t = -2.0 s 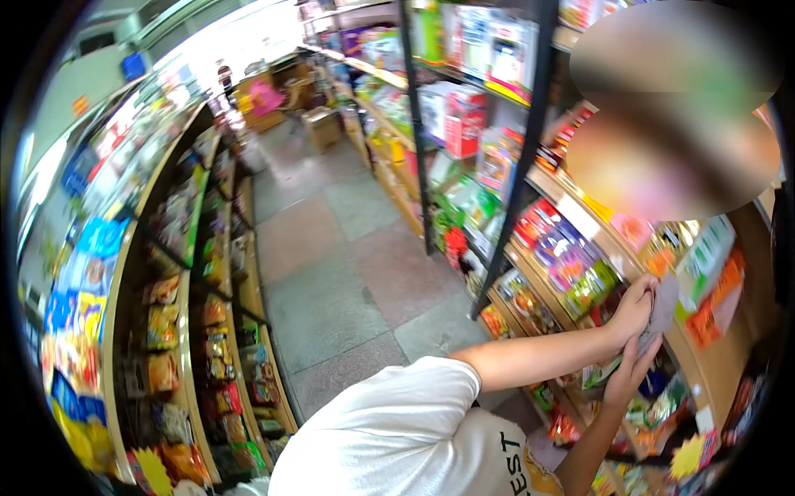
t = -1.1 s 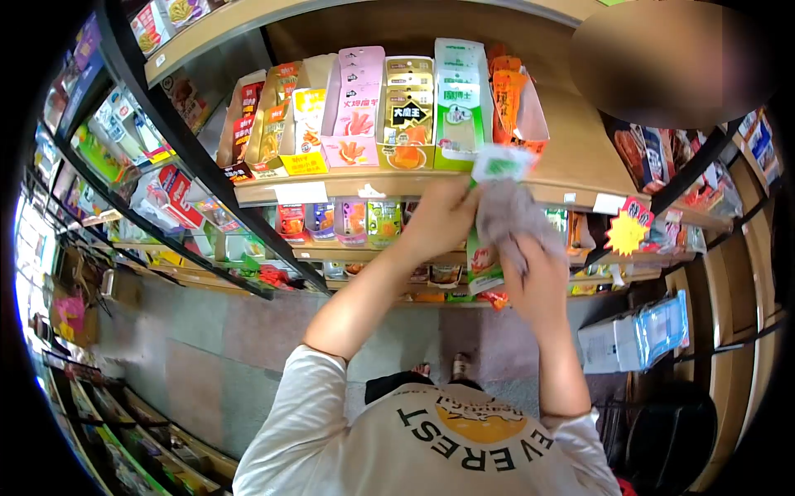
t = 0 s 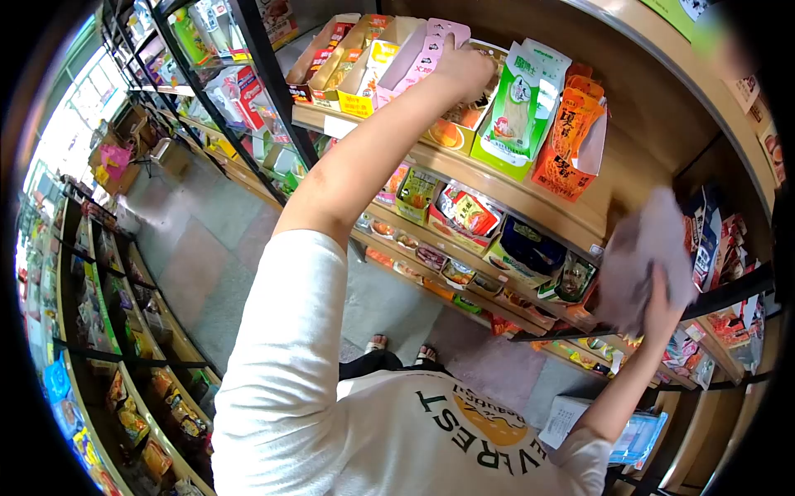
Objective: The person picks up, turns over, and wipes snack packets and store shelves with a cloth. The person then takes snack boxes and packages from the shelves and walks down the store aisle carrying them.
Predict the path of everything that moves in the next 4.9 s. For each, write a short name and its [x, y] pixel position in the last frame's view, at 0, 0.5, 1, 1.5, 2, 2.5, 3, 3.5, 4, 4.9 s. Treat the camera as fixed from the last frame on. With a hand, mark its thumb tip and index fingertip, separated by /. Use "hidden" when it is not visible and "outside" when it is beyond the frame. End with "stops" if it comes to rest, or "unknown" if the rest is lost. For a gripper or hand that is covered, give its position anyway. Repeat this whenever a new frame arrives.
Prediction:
gray cloth: [646, 258] [618, 218] stops
gold snack packet with black logo: [472, 102] [316, 141] [313, 144] [296, 151] [285, 153] [278, 139] [483, 40] [461, 71] stops
pink snack packet: [420, 68] [420, 68] [420, 68] [420, 68] [420, 68] [420, 68] [420, 68] [416, 67] [422, 58] [317, 170]
left hand: [469, 81]/[481, 73] [326, 100]/[323, 100] [300, 135]/[315, 134] [282, 160]/[293, 146] [271, 164]/[278, 148] [268, 165]/[268, 147] [309, 177]/[312, 156] [296, 198]/[297, 189] [288, 205]/[291, 199] [299, 190]/[308, 186]
right hand: [660, 265]/[662, 252] [426, 174]/[439, 143] [324, 161]/[330, 152] [310, 153]/[314, 146] [301, 152]/[302, 145] [287, 147]/[319, 117] [482, 23]/[504, 21] [404, 77]/[418, 43] [412, 86]/[417, 56] [332, 140]/[332, 130]

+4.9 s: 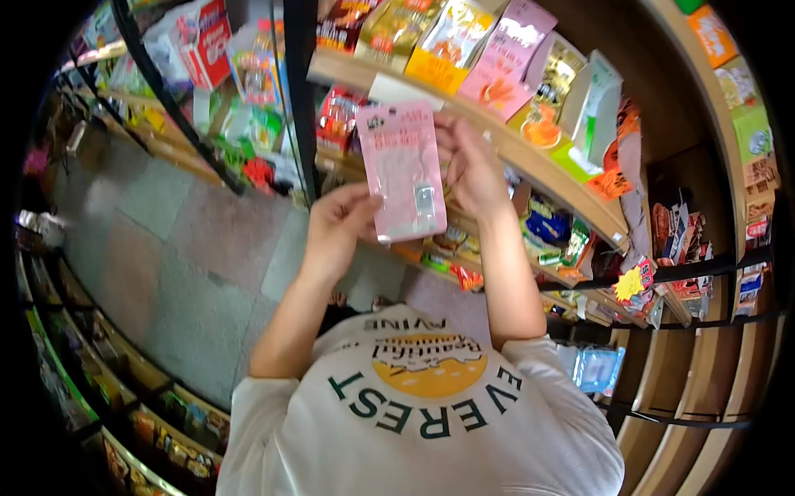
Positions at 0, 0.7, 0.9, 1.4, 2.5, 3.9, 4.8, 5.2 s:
pink snack packet: [402, 171] [368, 169] [372, 166] [382, 166] [450, 120] [510, 48] stops
yellow and white snack packet: [457, 33] [457, 33] [457, 33] [457, 33] [457, 33] [475, 133] [478, 134] [478, 150]
left hand: [375, 200]/[382, 192] [347, 199]/[356, 191] [350, 196]/[360, 187] [359, 196]/[369, 187] [402, 188]/[418, 183] [411, 169]/[431, 162] [421, 190]/[429, 179] [414, 185]/[428, 179]
right hand: [444, 135]/[429, 118] [389, 120]/[382, 119] [395, 119]/[387, 117] [408, 118]/[397, 117] [477, 96]/[482, 68] [492, 62]/[499, 78] [494, 74]/[490, 54] [497, 86]/[483, 72]

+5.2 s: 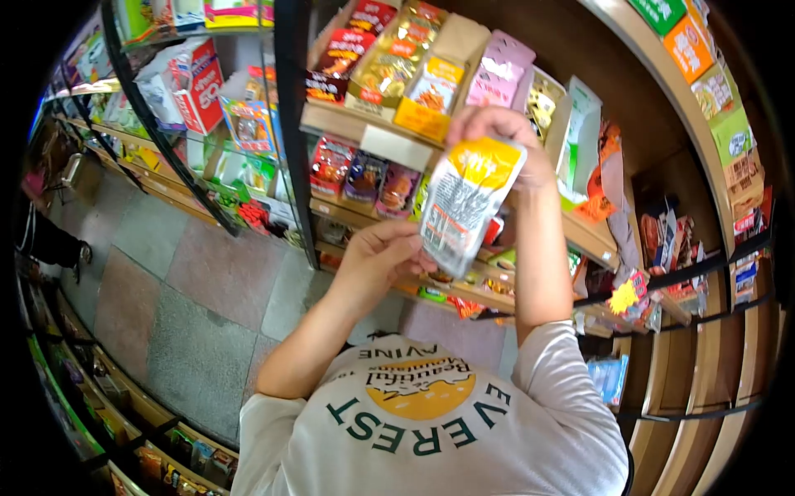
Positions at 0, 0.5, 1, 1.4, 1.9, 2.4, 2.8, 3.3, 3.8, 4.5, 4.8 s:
yellow and white snack packet: [470, 205] [448, 72] [439, 82] stops
gold fish snack packet with orange label: [386, 69] [386, 69] [389, 67] [420, 22] [323, 262] [295, 254] [309, 247] [308, 250] [310, 247] [355, 245] [415, 17]
left hand: [413, 239]/[426, 232] [347, 243]/[357, 234] [306, 252]/[316, 245] [312, 255]/[321, 246] [308, 278]/[316, 269] [283, 281]/[284, 271] [286, 272]/[292, 261] [287, 285]/[286, 268] [285, 283]/[289, 266] [326, 246]/[337, 233] [325, 207]/[345, 196]
right hand: [483, 145]/[470, 130] [473, 46]/[475, 39] [394, 58]/[412, 43] [474, 3]/outside [308, 203]/[308, 210] [306, 234]/[298, 230] [322, 232]/[312, 225] [325, 237]/[313, 229] [329, 242]/[318, 230] [366, 237]/[338, 184] [452, 7]/outside

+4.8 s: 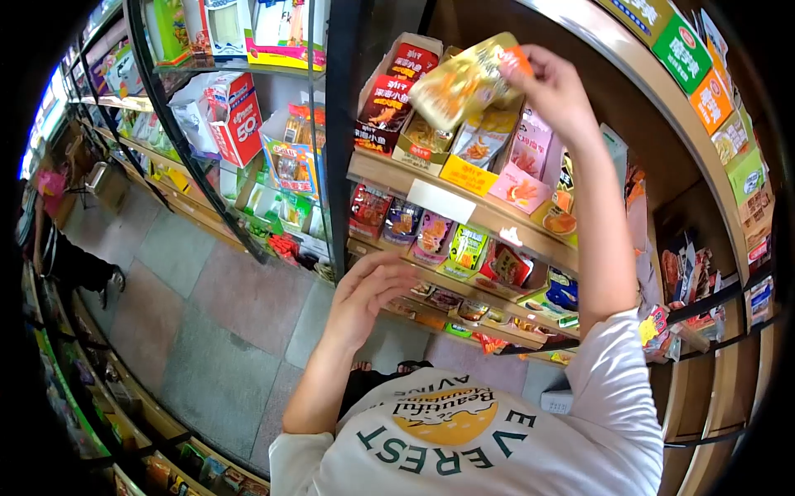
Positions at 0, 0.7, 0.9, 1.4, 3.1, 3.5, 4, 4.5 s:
gold fish snack packet with orange label: [470, 82] [429, 123] [429, 123] [429, 123] [429, 123] [429, 123] [429, 123] hidden
dark red fish snack packet: [386, 102] [396, 103] [405, 83] [434, 267] hidden [411, 103] hidden hidden
red snack packet with spotted edges: [369, 208] [369, 208] [369, 208] [369, 208] [369, 208] [369, 205] [370, 205] [411, 299]
left hand: [380, 266]/[398, 255] [319, 273]/[331, 271] [315, 277]/[326, 275] [373, 284]/[385, 271] unknown
right hand: [503, 72]/[497, 59] [397, 84]/[401, 72] [419, 52]/[418, 51] [419, 207]/[431, 214] unknown

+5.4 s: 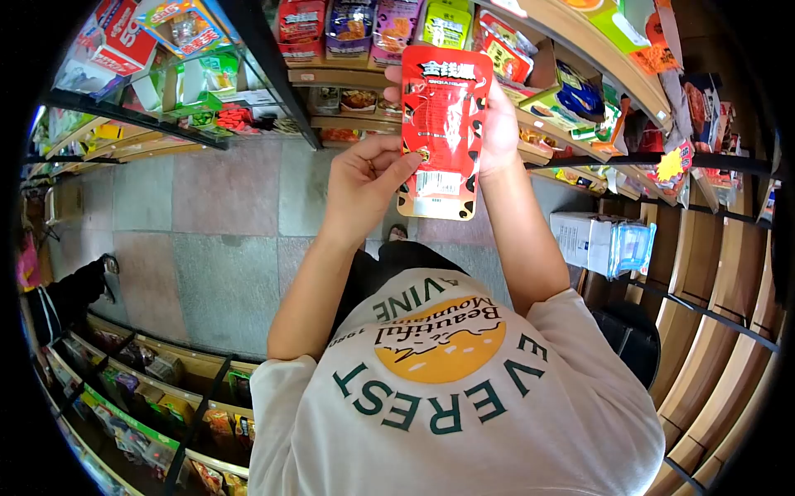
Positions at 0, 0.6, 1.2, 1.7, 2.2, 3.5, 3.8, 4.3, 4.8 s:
red snack packet with spotted edges: [442, 133] [523, 173] [598, 210] [607, 223] [602, 219] [587, 209] [584, 204] [562, 191] [388, 101]
left hand: [415, 159]/[417, 144] [521, 209]/[521, 195] [597, 256]/[599, 238] [608, 265]/[610, 254] [600, 267]/[603, 251] [570, 293]/[574, 276] [567, 288]/[570, 270] [544, 271]/[548, 260] [352, 157]/[360, 149]
right hand: [478, 62]/[408, 55] [609, 139]/[543, 123] [677, 217]/[642, 187] [687, 240]/[662, 215] [682, 230]/[656, 205] [674, 224]/[639, 193] [675, 217]/[646, 189] [648, 185]/[595, 149] [429, 29]/[344, 44]

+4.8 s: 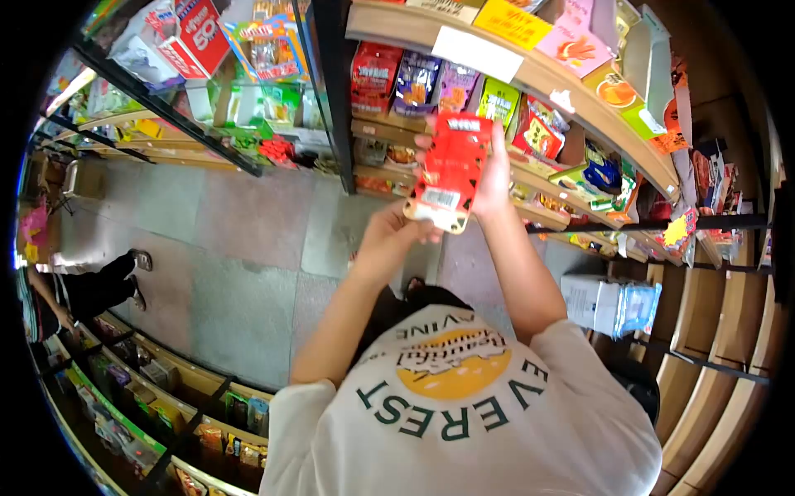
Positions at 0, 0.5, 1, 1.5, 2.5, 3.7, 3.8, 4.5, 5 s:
red snack packet with spotted edges: [451, 171] [410, 121] [411, 123] [404, 125] [372, 80] [376, 73] stops
purple snack packet with spotted edges: [416, 83] [416, 83] [416, 83] [416, 83] hidden [411, 85] [411, 83] [522, 188] [479, 198]
left hand: [429, 221]/[435, 214] [397, 188]/[401, 181] [394, 187]/[400, 183] [390, 186]/[396, 181] [320, 191]/[325, 190] [372, 254]/[374, 253] [368, 261]/[370, 259] [454, 204]/[471, 194] [456, 225]/[450, 203]
right hand: [502, 120]/[430, 118] [467, 74]/[383, 79] [464, 78]/[384, 83] [456, 83]/[386, 84] [383, 60]/[394, 53] [415, 67]/[421, 50] [414, 61]/[421, 45] [529, 189]/[528, 166] [507, 146]/[491, 147]

